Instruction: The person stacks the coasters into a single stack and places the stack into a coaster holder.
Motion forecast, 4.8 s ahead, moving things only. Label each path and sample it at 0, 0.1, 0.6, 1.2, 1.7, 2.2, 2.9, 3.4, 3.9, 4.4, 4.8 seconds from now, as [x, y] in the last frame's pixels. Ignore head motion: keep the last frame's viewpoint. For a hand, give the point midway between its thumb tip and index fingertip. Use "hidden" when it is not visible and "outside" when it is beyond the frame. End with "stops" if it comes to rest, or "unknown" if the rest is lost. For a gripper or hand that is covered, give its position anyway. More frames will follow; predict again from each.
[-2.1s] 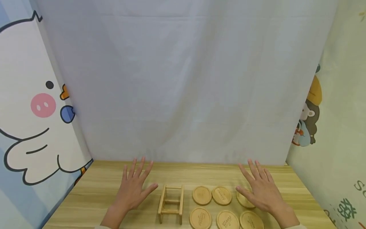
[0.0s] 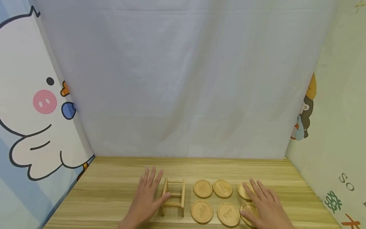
round wooden coaster: [251, 214] [251, 214] [251, 214] [251, 214] [251, 214] [251, 215] [250, 212] [244, 210] [236, 210] [229, 211] [229, 212]
left hand: [166, 177] [166, 177] [169, 181] stops
right hand: [235, 192] [235, 193] [236, 200] [236, 206] [236, 207] [237, 206] [237, 204] [231, 202] [223, 202] [218, 203] [217, 205]

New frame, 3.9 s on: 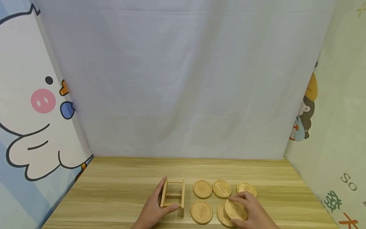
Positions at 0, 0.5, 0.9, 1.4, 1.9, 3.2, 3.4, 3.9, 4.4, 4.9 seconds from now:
round wooden coaster: [236, 210] [230, 211] stops
right hand: [223, 202] [218, 203] [217, 205] [217, 207] [217, 206] [214, 204] [212, 203] [203, 204] [194, 203] [191, 204]

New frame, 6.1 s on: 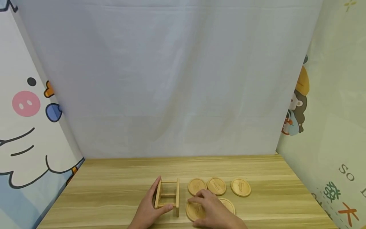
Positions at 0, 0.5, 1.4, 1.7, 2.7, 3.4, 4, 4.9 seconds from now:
round wooden coaster: [197, 211] [197, 211] [197, 208] [198, 208] [212, 207] [219, 206] [223, 208] [222, 209]
right hand: [187, 207] [187, 208] [188, 203] [189, 202] [202, 201] [209, 200] [212, 201] [211, 202]

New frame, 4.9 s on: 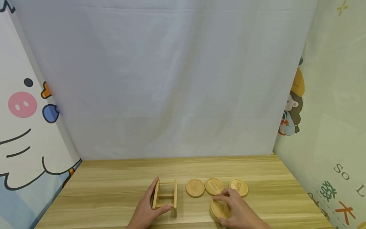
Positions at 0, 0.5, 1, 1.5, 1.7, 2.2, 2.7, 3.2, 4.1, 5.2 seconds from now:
right hand: [210, 203] [210, 203] [210, 200] [211, 196] [213, 194] [218, 186] [222, 181] [226, 179] [228, 181] [227, 184]

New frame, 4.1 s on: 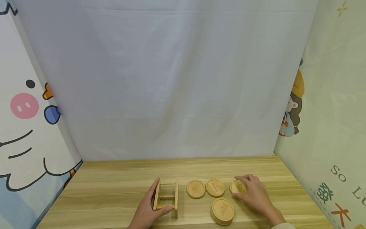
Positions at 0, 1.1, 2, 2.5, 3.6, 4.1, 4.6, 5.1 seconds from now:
round wooden coaster: [239, 188] [240, 189] [237, 190] [235, 193] [228, 202] [224, 206] [223, 208] [224, 209]
right hand: [228, 182] [227, 185] [226, 187] [224, 189] [217, 197] [213, 201] [212, 203] [212, 203]

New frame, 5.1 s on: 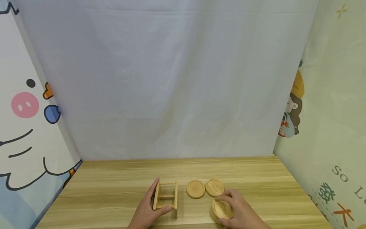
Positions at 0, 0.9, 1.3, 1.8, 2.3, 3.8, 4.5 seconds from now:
right hand: [211, 204] [210, 202] [210, 194] [210, 186] [210, 180] stops

